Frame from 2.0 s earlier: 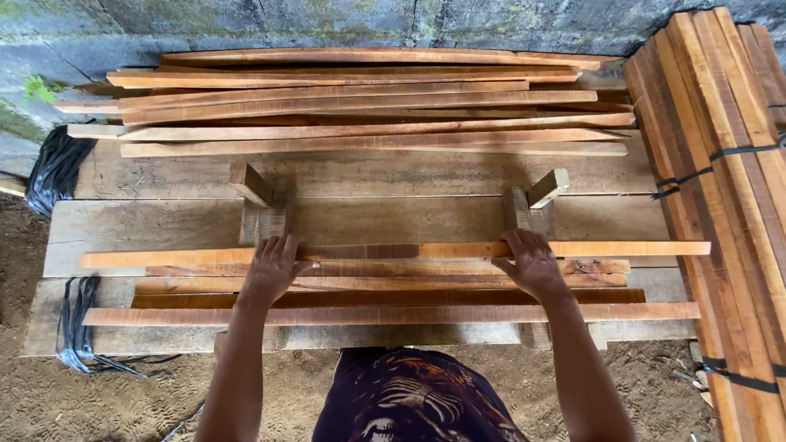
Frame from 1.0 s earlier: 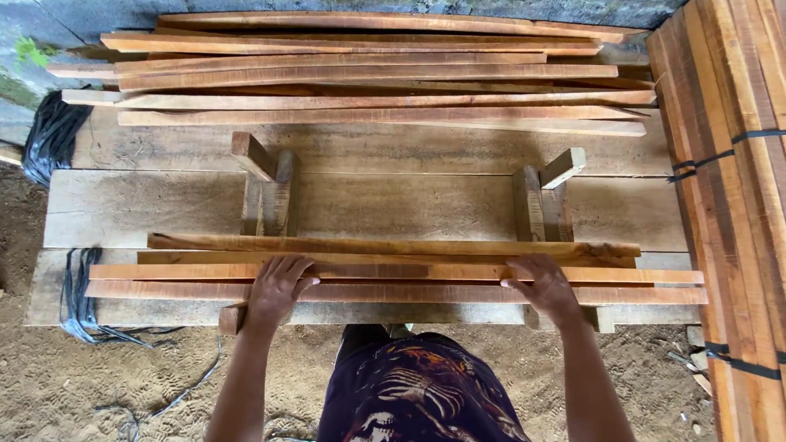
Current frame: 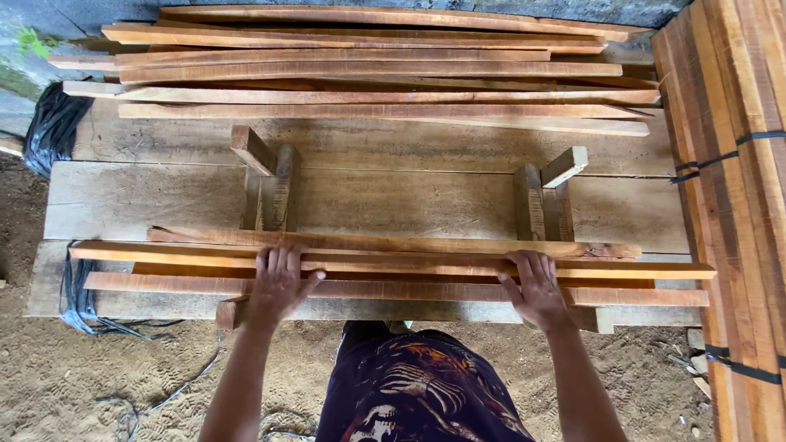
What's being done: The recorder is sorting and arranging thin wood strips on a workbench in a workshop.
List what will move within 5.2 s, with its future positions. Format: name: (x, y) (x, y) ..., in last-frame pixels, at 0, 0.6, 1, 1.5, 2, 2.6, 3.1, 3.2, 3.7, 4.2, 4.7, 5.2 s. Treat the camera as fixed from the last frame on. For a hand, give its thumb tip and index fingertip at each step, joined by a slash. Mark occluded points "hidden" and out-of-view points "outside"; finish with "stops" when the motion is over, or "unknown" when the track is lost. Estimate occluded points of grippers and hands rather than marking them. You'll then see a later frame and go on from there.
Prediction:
long orange-brown wood strip: (393, 262) (390, 275) (391, 276) (398, 271) (406, 271) (402, 272) (392, 277) stops
left hand: (324, 271)/(302, 249) (307, 277)/(293, 264) (387, 311)/(367, 267) (361, 300)/(348, 257) (353, 299)/(332, 259) (359, 300)/(333, 261) (340, 255)/(321, 236) (337, 251)/(321, 238) (336, 230)/(327, 229) (340, 165)/(325, 171) (308, 109)/(294, 106) (297, 62)/(292, 36)
right hand: (499, 275)/(505, 257) (500, 276)/(515, 269) (429, 303)/(440, 268) (448, 300)/(459, 261) (467, 299)/(490, 264) (439, 299)/(457, 265) (465, 259)/(485, 240) (464, 257)/(485, 242) (466, 230)/(482, 234) (481, 161)/(488, 166) (468, 91)/(472, 89) (453, 69)/(457, 43)

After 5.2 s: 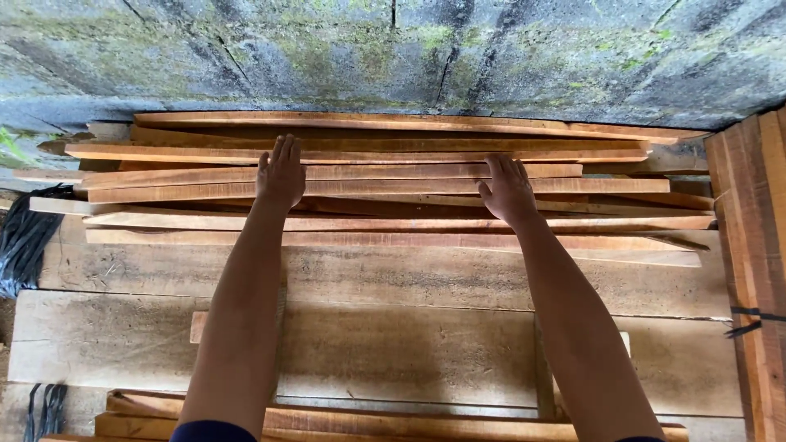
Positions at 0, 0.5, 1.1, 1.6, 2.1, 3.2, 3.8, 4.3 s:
long two-tone wood strip: (378, 187) (378, 187) (376, 191) (349, 240) (347, 281) outside outside outside
pale tan wood strip: (357, 155) (365, 145) (373, 146) stops
square-ended reddish-brown wood strip: (333, 172) (337, 175) (325, 182) (296, 227) (312, 257) (331, 306) stops
left hand: (301, 170)/(296, 142) (313, 173)/(303, 150) (304, 197)/(295, 173) (292, 234)/(283, 218) (275, 271)/(266, 260) (300, 423)/(289, 402) outside/(305, 424) outside/(299, 429)
right hand: (480, 185)/(486, 159) (463, 177)/(485, 156) (469, 195)/(489, 175) (487, 247)/(504, 228) (522, 276)/(529, 256) outside outside/(515, 432) outside/(526, 441)

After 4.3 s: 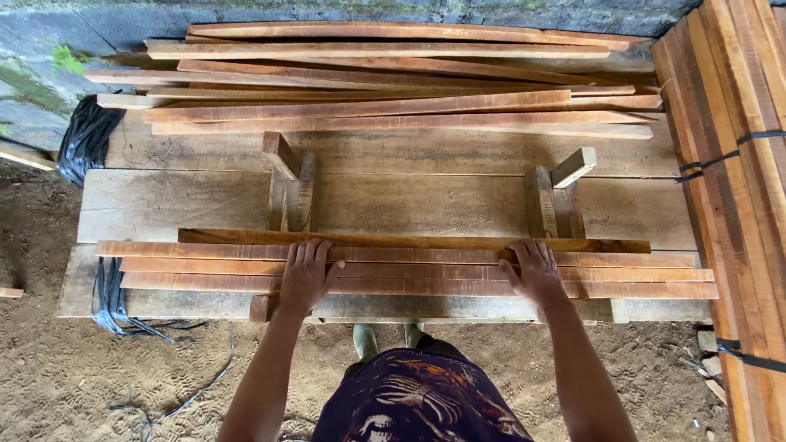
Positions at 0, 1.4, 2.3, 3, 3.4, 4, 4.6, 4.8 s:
long two-tone wood strip: (395, 254) (395, 253) (390, 244) (389, 250) (394, 251) (395, 233) (393, 236) (385, 227)
left hand: (341, 263)/(328, 243) (340, 259)/(330, 246) (342, 255)/(323, 236) (330, 255)/(314, 243) (341, 257)/(322, 242) (346, 243)/(322, 223) (333, 220)/(321, 213) (348, 193)/(339, 183)
right hand: (500, 264)/(510, 249) (496, 260)/(509, 248) (497, 258)/(511, 242) (492, 261)/(514, 244) (493, 261)/(513, 246) (490, 243)/(511, 228) (501, 222)/(509, 217) (479, 193)/(492, 178)

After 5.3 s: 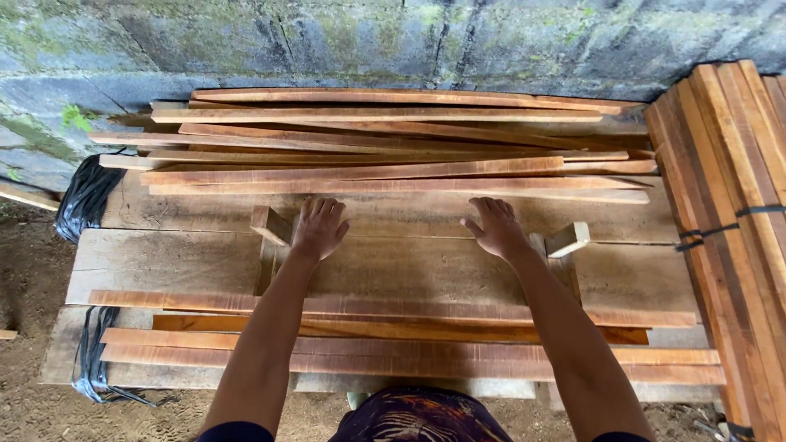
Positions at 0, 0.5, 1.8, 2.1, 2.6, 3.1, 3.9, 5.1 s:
shorter reddish wood strip: (362, 140) (362, 140) (362, 140) (362, 140) (357, 144) (353, 152) (329, 165) (393, 335)
left hand: (346, 223)/(341, 208) (321, 186)/(310, 171) (326, 157)/(323, 136) (326, 157)/(323, 139) (334, 161)/(324, 142) (318, 169)/(314, 144) (333, 176)/(319, 154) (331, 342)/(329, 320)
right hand: (465, 221)/(470, 200) (465, 176)/(471, 156) (453, 143)/(465, 113) (451, 144)/(469, 119) (447, 150)/(455, 143) (449, 157)/(454, 140) (495, 191)/(512, 170) (499, 347)/(505, 328)

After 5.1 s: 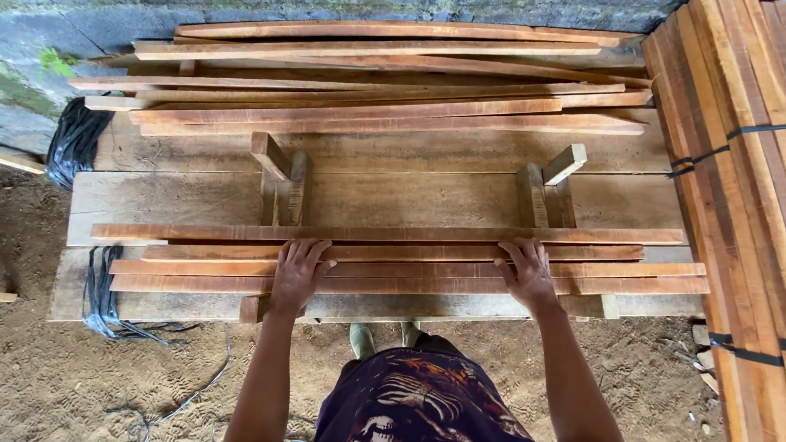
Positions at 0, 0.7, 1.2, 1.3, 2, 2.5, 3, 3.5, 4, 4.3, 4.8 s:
long two-tone wood strip: (387, 233) (387, 233) (387, 233) (387, 233) (387, 233) (387, 233) (387, 233) (387, 233) (387, 233) (397, 200) (392, 218)
left hand: (333, 262)/(330, 242) (335, 251)/(329, 240) (325, 259)/(322, 246) (330, 258)/(322, 245) (338, 255)/(324, 232) (333, 250)/(326, 236) (338, 255)/(321, 237) (335, 254)/(325, 240) (338, 226)/(326, 228) (345, 208)/(329, 201) (343, 218)/(329, 221)
right hand: (494, 263)/(499, 245) (500, 259)/(504, 243) (502, 261)/(507, 245) (500, 265)/(502, 246) (491, 260)/(495, 239) (498, 254)/(500, 237) (492, 261)/(504, 247) (491, 254)/(503, 242) (485, 225)/(501, 234) (482, 213)/(499, 206) (481, 215)/(494, 222)

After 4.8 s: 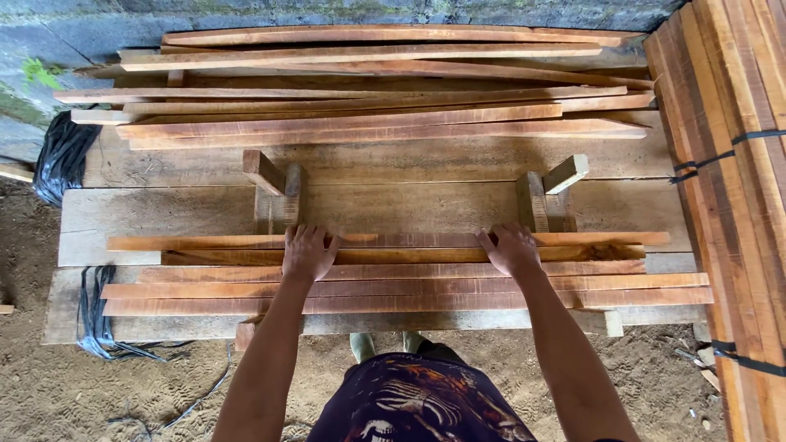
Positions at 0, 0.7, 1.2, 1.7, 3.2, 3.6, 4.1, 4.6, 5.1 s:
long two-tone wood strip: (388, 241) (388, 255) stops
left hand: (338, 238)/(324, 241) (328, 240)/(323, 250) (342, 264)/(327, 251) (340, 266)/(328, 248) (336, 254)/(329, 249) (329, 259)/(315, 240) (331, 259)/(323, 252) (383, 253)/(377, 252) (329, 243)/(322, 253)
right hand: (479, 234)/(493, 239) (493, 238)/(500, 243) (479, 267)/(493, 250) (484, 264)/(489, 247) (490, 257)/(491, 247) (491, 257)/(499, 242) (485, 255)/(486, 241) (447, 251)/(457, 259) (510, 245)/(523, 251)

